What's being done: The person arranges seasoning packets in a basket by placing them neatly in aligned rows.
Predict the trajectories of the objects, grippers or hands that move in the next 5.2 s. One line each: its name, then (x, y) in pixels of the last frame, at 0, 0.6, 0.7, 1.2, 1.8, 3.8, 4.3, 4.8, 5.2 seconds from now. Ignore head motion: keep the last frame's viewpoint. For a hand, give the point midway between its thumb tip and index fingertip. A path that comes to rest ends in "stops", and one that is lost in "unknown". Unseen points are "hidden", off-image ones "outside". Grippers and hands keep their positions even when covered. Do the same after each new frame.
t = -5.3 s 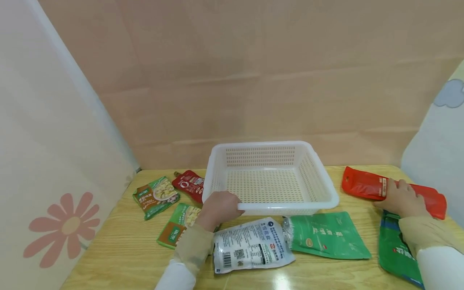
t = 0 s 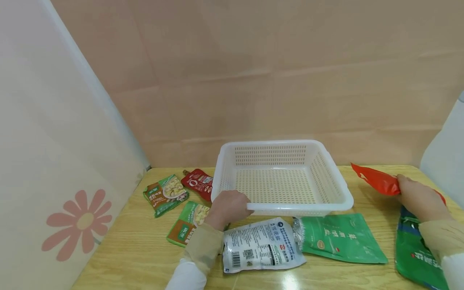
red dried chili packet: (392, 184) (398, 170) (401, 167) (403, 166) (417, 160) hidden hidden hidden (328, 181)
left hand: (250, 214) (250, 215) (250, 215) (250, 215) (250, 214) (250, 214) (250, 215) (255, 219) (260, 193)
right hand: (409, 189) (414, 179) (415, 176) (406, 169) (414, 159) unknown

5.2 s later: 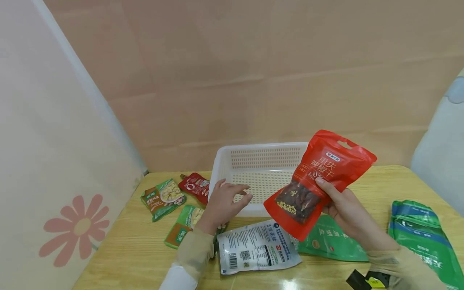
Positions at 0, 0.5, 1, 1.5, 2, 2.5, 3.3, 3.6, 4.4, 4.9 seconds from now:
red dried chili packet: (320, 182) (319, 185) (309, 195) (304, 196) (289, 189) (290, 190) (301, 188) (313, 185) (315, 185) (311, 179)
left hand: (256, 195) (260, 195) (288, 215) (294, 220) (287, 214) (288, 216) (272, 205) (258, 208) (246, 221) (246, 216)
right hand: (324, 178) (324, 180) (318, 183) (312, 185) (302, 195) (301, 197) (312, 194) (325, 192) (328, 194) (324, 191)

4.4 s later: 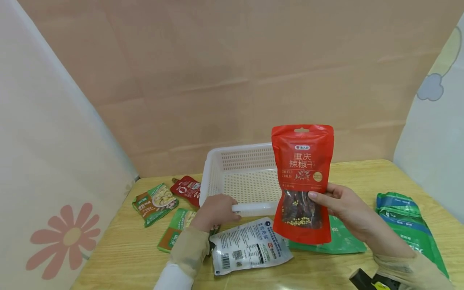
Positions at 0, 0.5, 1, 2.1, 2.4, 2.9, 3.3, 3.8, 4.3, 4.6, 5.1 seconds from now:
red dried chili packet: (302, 183) (299, 177) (295, 160) (297, 151) (300, 152) (299, 155) (298, 156) (297, 157) (295, 160) stops
right hand: (315, 190) (312, 188) (305, 172) (299, 159) (303, 160) (304, 164) (302, 164) (302, 165) (301, 168) (301, 168) (300, 160)

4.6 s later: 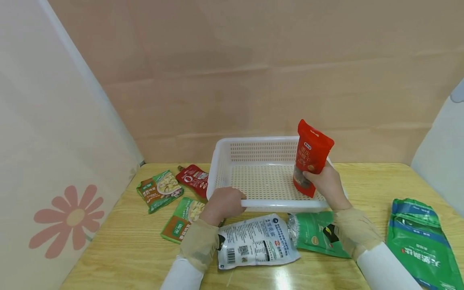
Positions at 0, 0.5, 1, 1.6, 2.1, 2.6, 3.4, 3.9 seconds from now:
right hand: (315, 166) (315, 158) (316, 161) (315, 161) (315, 163) (314, 165) (315, 162) (344, 170)

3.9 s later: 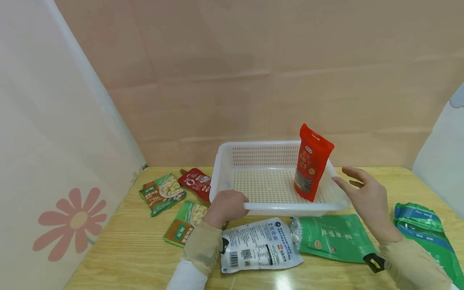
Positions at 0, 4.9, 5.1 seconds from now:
green and blue salt packet: (429, 240) hidden (379, 218)

